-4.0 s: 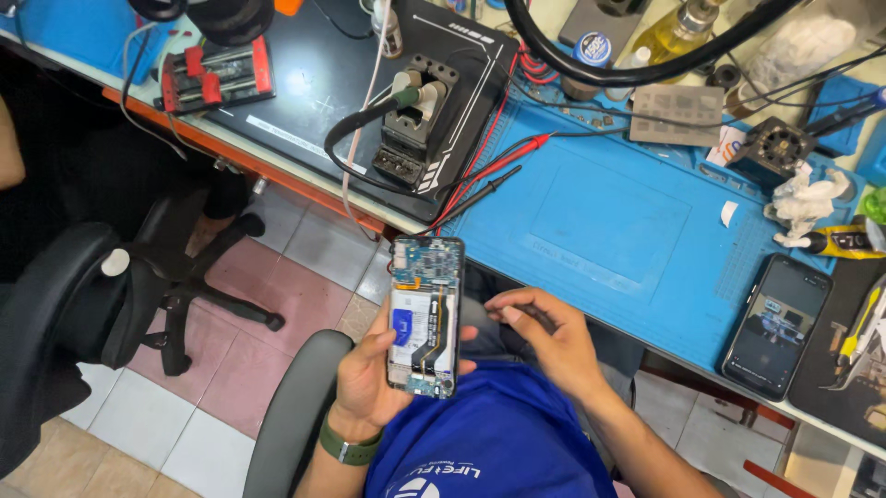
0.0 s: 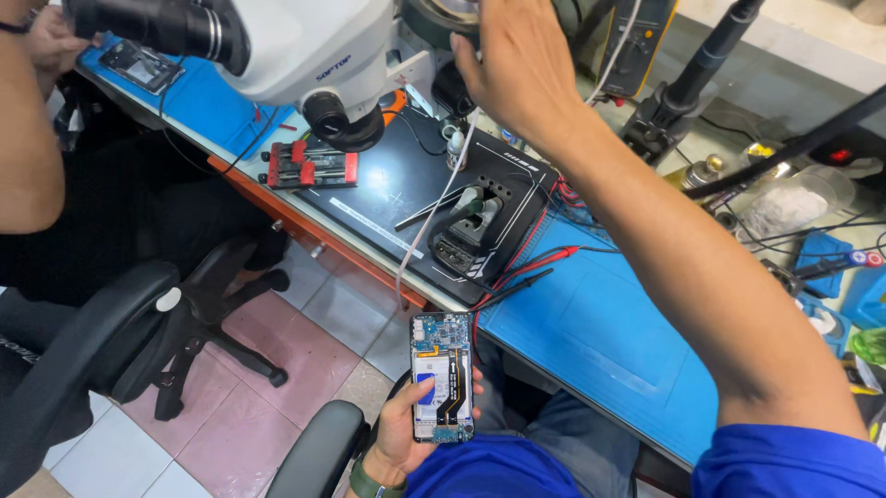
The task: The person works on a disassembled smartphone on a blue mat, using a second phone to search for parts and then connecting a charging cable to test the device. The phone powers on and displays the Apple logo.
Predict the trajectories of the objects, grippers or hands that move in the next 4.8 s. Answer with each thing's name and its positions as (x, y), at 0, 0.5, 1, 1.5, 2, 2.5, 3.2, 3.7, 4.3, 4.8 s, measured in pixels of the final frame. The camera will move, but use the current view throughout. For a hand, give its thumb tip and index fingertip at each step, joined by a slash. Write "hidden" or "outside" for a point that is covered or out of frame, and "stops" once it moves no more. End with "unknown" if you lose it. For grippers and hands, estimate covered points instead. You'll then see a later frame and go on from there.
disassembled smartphone: (442, 376) (433, 368) (430, 364) (448, 375) (460, 382) (436, 385) (401, 412) (340, 441) (344, 405) (534, 402)
white charging cable: (619, 48) (616, 75) (612, 105) (609, 138) (539, 207) (479, 278) (532, 228) (538, 267) (516, 285) (501, 256)
gray-green cable: hidden hidden hidden (268, 221) (481, 190) (498, 205) (514, 219) (356, 226) (450, 199) (450, 199)
left hand: (428, 377)/(462, 357) (421, 366)/(452, 347) (420, 361)/(449, 345) (440, 375)/(467, 357) (452, 390)/(477, 374) (429, 387)/(455, 370) (373, 426)/(424, 395) (292, 474)/(375, 432) (330, 441)/(375, 390) (532, 491)/(543, 383)

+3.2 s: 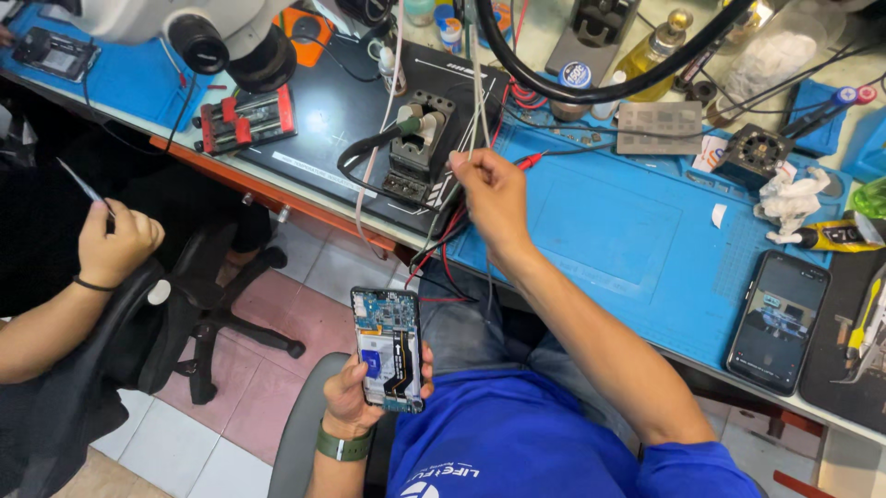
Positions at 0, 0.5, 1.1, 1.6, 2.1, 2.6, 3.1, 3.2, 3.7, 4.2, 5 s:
disassembled smartphone: (388, 350) (332, 386) (329, 353) (503, 313) (555, 230) (592, 172) (580, 164) (577, 163) (589, 189) (583, 200) (593, 222)
white charging cable: (485, 138) (468, 168) (492, 208) (475, 184) (437, 191) (496, 118) (480, 140) (483, 136) (492, 156) (490, 159) (484, 165)
gray-green cable: (468, 136) (241, 152) (339, 111) stops
left hand: (360, 367)/(410, 332) (290, 422)/(366, 373) (319, 387)/(361, 334) (507, 396)/(514, 295) (584, 315)/(567, 225) (620, 254)/(602, 166) (617, 248)/(588, 167) (618, 249)/(586, 170) (617, 275)/(596, 200) (592, 293)/(572, 207) (595, 298)/(580, 226)
right hand: (448, 156)/(445, 169) (275, 296)/(267, 260) (446, 324)/(445, 314) (506, 289)/(489, 286) (556, 376)/(548, 355) (608, 329)/(603, 326) (604, 308)/(593, 308) (607, 308)/(592, 309) (635, 293)/(635, 286) (627, 298)/(624, 296) (607, 308)/(610, 318)

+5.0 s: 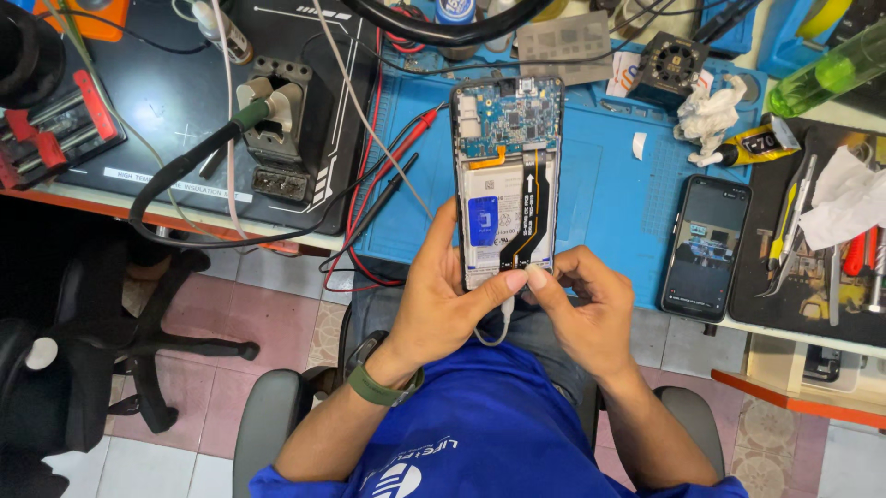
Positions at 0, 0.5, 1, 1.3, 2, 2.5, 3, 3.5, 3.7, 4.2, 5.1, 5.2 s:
disassembled smartphone: (507, 184) (534, 222) (530, 233) (529, 235) (503, 246) (495, 242) (502, 234) (542, 251) (556, 265) (560, 270) (583, 229) (579, 230)
white charging cable: (374, 136) (372, 152) (366, 155) (364, 156) (347, 152) (356, 173) (376, 197) (359, 164) (358, 165) (353, 171) (369, 159) (374, 159)
left hand: (519, 274)/(492, 193) (526, 308)/(510, 221) (523, 311)/(509, 230) (528, 314)/(509, 232) (506, 321)/(493, 243) (507, 314)/(494, 249) (517, 305)/(501, 242) (543, 323)/(533, 253) (549, 336)/(545, 264) (545, 342)/(541, 266) (583, 300)/(588, 224) (567, 293)/(582, 224)
right hand: (537, 272)/(543, 280) (544, 194)/(567, 121) (530, 199)/(556, 150) (528, 199)/(554, 154) (508, 214)/(537, 173) (729, 300)/(763, 277) (708, 355)/(749, 332) (674, 314)/(689, 288) (610, 273)/(638, 223) (579, 249)/(593, 222) (595, 227)/(601, 215) (599, 225)/(600, 217)

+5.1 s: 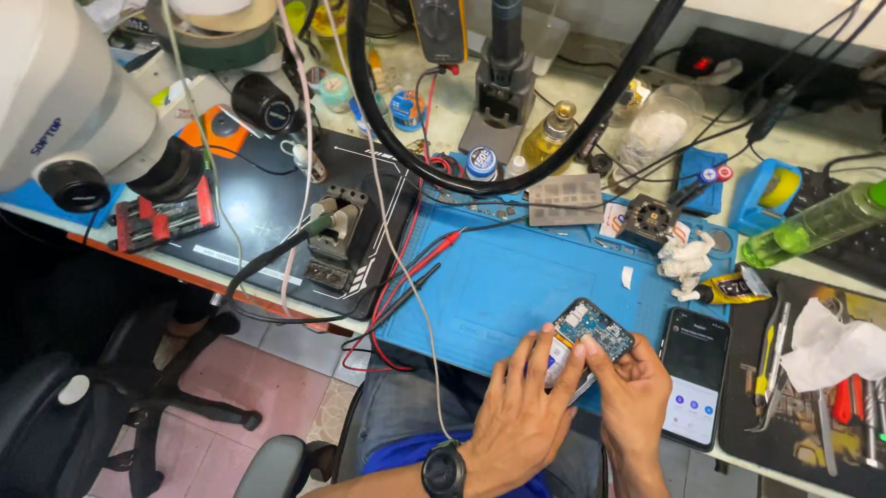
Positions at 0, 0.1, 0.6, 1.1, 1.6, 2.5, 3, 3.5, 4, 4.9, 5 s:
disassembled smartphone: (579, 346) (576, 346) (529, 324) (503, 308) (512, 324) (480, 351) (520, 287) (602, 279) (523, 306) (513, 306) (514, 306)
white charging cable: (399, 263) (403, 263) (373, 266) (423, 229) (424, 230) (427, 230) (460, 227) (490, 242) (430, 236) (437, 250) (436, 250)
left hand: (575, 414)/(579, 342) (561, 405)/(574, 342) (523, 359)/(537, 303) (452, 305)/(528, 276) (453, 325)/(534, 305) (430, 360)/(503, 328) (468, 294)/(536, 282) (545, 262)/(610, 272) (488, 292)/(538, 273) (482, 291)/(527, 278) (482, 292)/(527, 276)
right hand: (592, 345)/(598, 335) (596, 343)/(598, 336) (605, 360)/(595, 342) (582, 381)/(574, 367) (590, 378)/(581, 363) (535, 336)/(537, 321) (718, 401)/(734, 374) (667, 470)/(685, 442) (755, 439)/(764, 423) (742, 403)/(710, 378) (739, 403)/(710, 377)

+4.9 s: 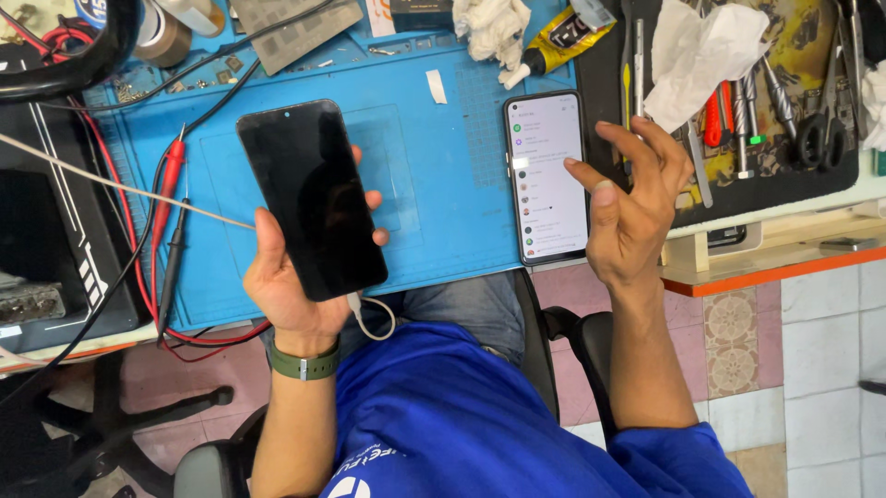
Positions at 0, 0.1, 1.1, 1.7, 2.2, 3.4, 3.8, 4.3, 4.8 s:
disassembled smartphone: (313, 201) (313, 200) (318, 201) (317, 202) (311, 201) (288, 229) (320, 218) (196, 272) (194, 323)
white charging cable: (138, 191) (137, 192) (121, 185) (117, 182) (139, 191) (182, 158) (249, 156) (89, 115) (64, 125)
left hand: (250, 209)/(314, 152) (251, 210)/(313, 150) (253, 207)/(317, 145) (252, 210)/(319, 146) (248, 212)/(311, 146) (174, 278)/(313, 161) (230, 254)/(330, 186) (126, 334)/(217, 252) (104, 400)/(211, 280)
right hand: (596, 182)/(566, 163) (593, 183)/(566, 161) (593, 186)/(569, 175) (648, 177)/(626, 171) (596, 235)/(610, 212) (555, 321)/(528, 234) (350, 272)/(365, 113) (154, 271)/(70, 154) (153, 311)/(50, 207)

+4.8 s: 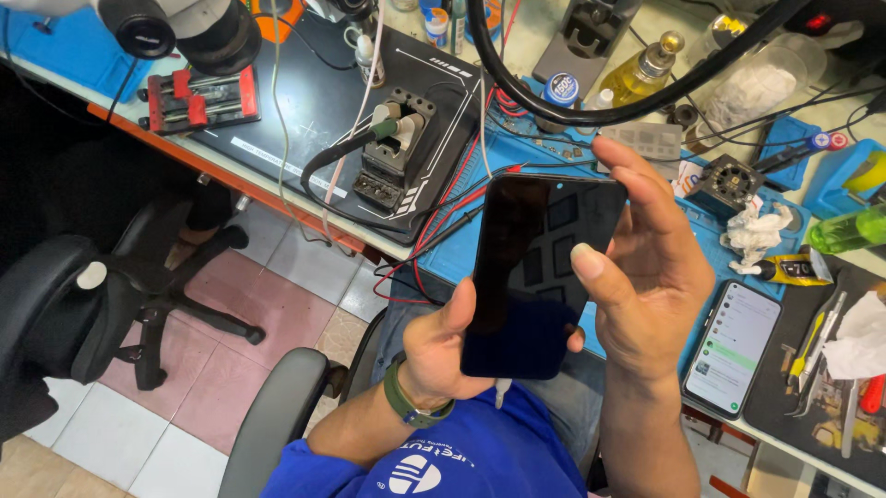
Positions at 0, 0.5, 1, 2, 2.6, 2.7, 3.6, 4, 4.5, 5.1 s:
disassembled smartphone: (537, 275) (502, 235) (263, 223) (223, 231) (395, 219) (564, 264) (555, 330) (558, 331) (557, 323) (554, 319)
white charging cable: (483, 125) outside (424, 87) (405, 10) (444, 166) stops
left hand: (457, 279)/(552, 259) (452, 247)/(533, 189) (182, 270)/(305, 136) (112, 281)/(272, 137) (402, 318)/(413, 175) (566, 339)/(555, 250) (561, 288)/(562, 284) (564, 292)/(556, 291) (560, 275)/(557, 274) (557, 280)/(550, 281)
right hand: (576, 256)/(621, 185) (583, 262)/(603, 219) (380, 332)/(399, 321) (360, 341)/(369, 336) (513, 371)/(518, 312) (600, 370)/(617, 300) (595, 312)/(657, 267) (595, 307)/(656, 267) (580, 323)/(601, 313) (555, 317)/(572, 302)

